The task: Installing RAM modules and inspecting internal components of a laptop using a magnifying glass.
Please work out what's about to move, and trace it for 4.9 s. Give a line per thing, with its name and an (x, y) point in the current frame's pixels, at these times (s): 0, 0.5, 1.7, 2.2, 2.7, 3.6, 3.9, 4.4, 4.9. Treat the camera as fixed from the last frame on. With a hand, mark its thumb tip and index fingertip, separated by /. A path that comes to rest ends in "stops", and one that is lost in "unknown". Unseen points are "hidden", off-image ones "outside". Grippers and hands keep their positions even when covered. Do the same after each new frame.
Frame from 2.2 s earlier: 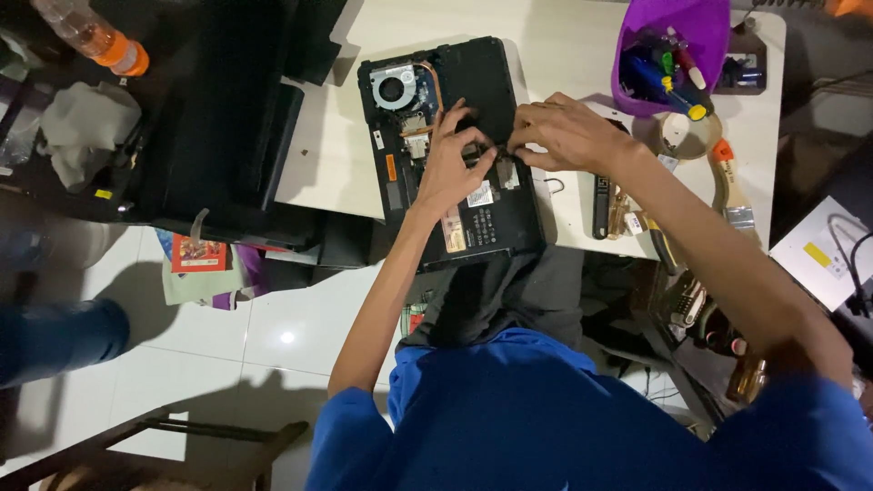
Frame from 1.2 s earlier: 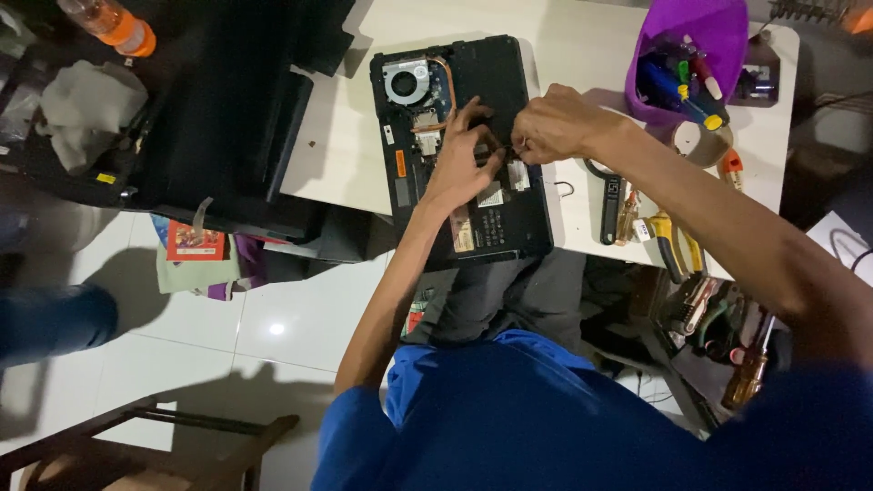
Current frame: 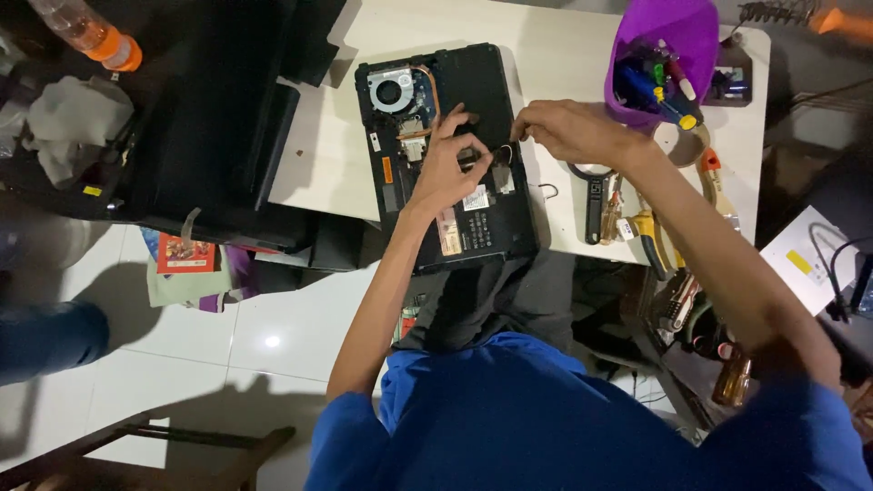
small amber-handled screwdriver: (611, 213) (611, 213) (611, 213) (611, 213) (632, 224) (648, 236) (654, 232) stops
thin white laptop wire: (506, 147) (509, 147) (519, 163) stops
left hand: (490, 155)/(486, 156) (492, 157)/(487, 157) (514, 167)/(513, 170) (507, 168)/(513, 185) (508, 168)/(525, 175) (665, 210)/(656, 220) (671, 208)/(667, 219) (658, 201)/(656, 196) (640, 192)/(645, 192)
right hand: (531, 132)/(527, 138) (508, 163)/(516, 146) (645, 236)/(648, 228) (620, 218)/(637, 221) (628, 217)/(638, 216) (658, 235)/(660, 225) (660, 224)/(671, 220) (661, 226)/(660, 217) (668, 229)/(660, 223)

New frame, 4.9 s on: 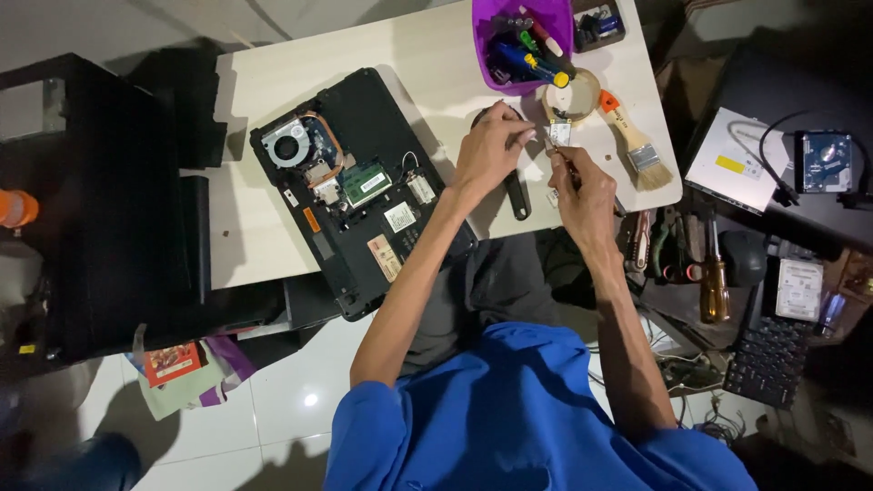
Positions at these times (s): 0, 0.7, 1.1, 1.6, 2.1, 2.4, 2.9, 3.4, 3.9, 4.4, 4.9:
small amber-handled screwdriver: (565, 165) (537, 187) (564, 214) (563, 223) (565, 227) (566, 226) (565, 223) (559, 218) (520, 190) (472, 166) (434, 127)
left hand: (528, 131)/(534, 128) (520, 134)/(523, 124) (531, 126)/(526, 129) (510, 133)/(516, 131) (515, 144)/(516, 131) (508, 137)/(508, 131) (525, 130)/(518, 127) (498, 58)/(510, 39) (382, 160)/(378, 142) (381, 179)/(385, 157) (372, 161)/(374, 155)
right hand: (559, 157)/(551, 154) (520, 182)/(522, 178) (548, 207)/(545, 200) (544, 213)/(543, 210) (548, 219)/(545, 213) (550, 216)/(545, 211) (550, 214)/(545, 208) (540, 212)/(536, 206) (517, 190)/(504, 164) (460, 169)/(464, 155) (424, 131)/(428, 103)

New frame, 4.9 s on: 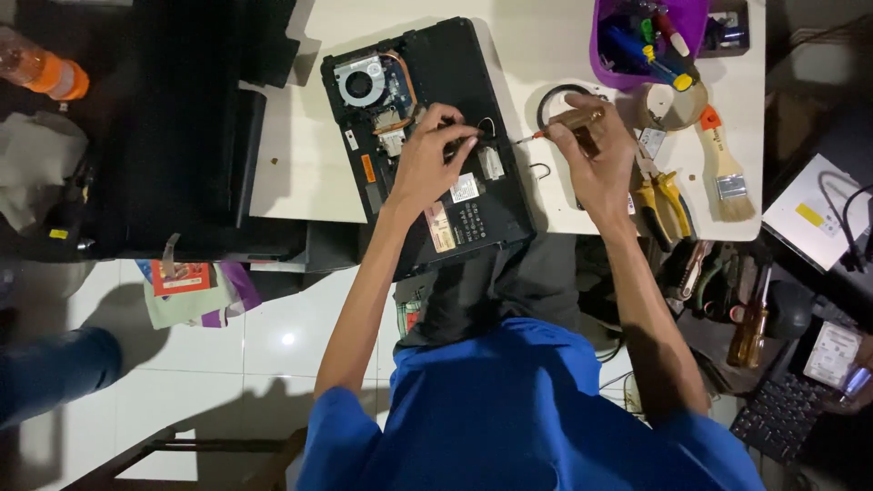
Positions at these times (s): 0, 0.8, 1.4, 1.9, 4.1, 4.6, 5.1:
small amber-handled screwdriver: (562, 125) (521, 116) (512, 120) (522, 111) hidden hidden hidden
left hand: (475, 140)/(478, 134) (467, 156)/(488, 147) (492, 155)/(494, 139) (496, 132)/(499, 123) (485, 154)/(489, 148) (496, 159)/(498, 150) (494, 142)/(505, 128)
right hand: (550, 126)/(566, 98) (509, 128)/(515, 92) (501, 135)/(505, 98) (508, 131)/(524, 109) unknown

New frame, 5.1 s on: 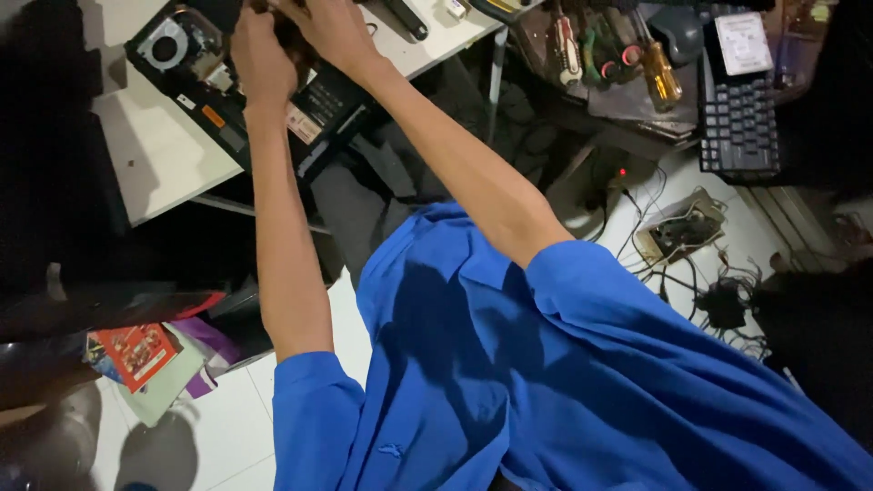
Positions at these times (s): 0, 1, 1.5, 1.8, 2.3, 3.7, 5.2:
left hand: (277, 20)/(281, 5) (283, 29)/(279, 30) (301, 29)/(286, 27) (301, 35)/(291, 28) (299, 26)/(290, 33) (280, 36)/(268, 28) (298, 46)/(266, 11)
right hand: (282, 4)/outside outside outside outside outside outside outside

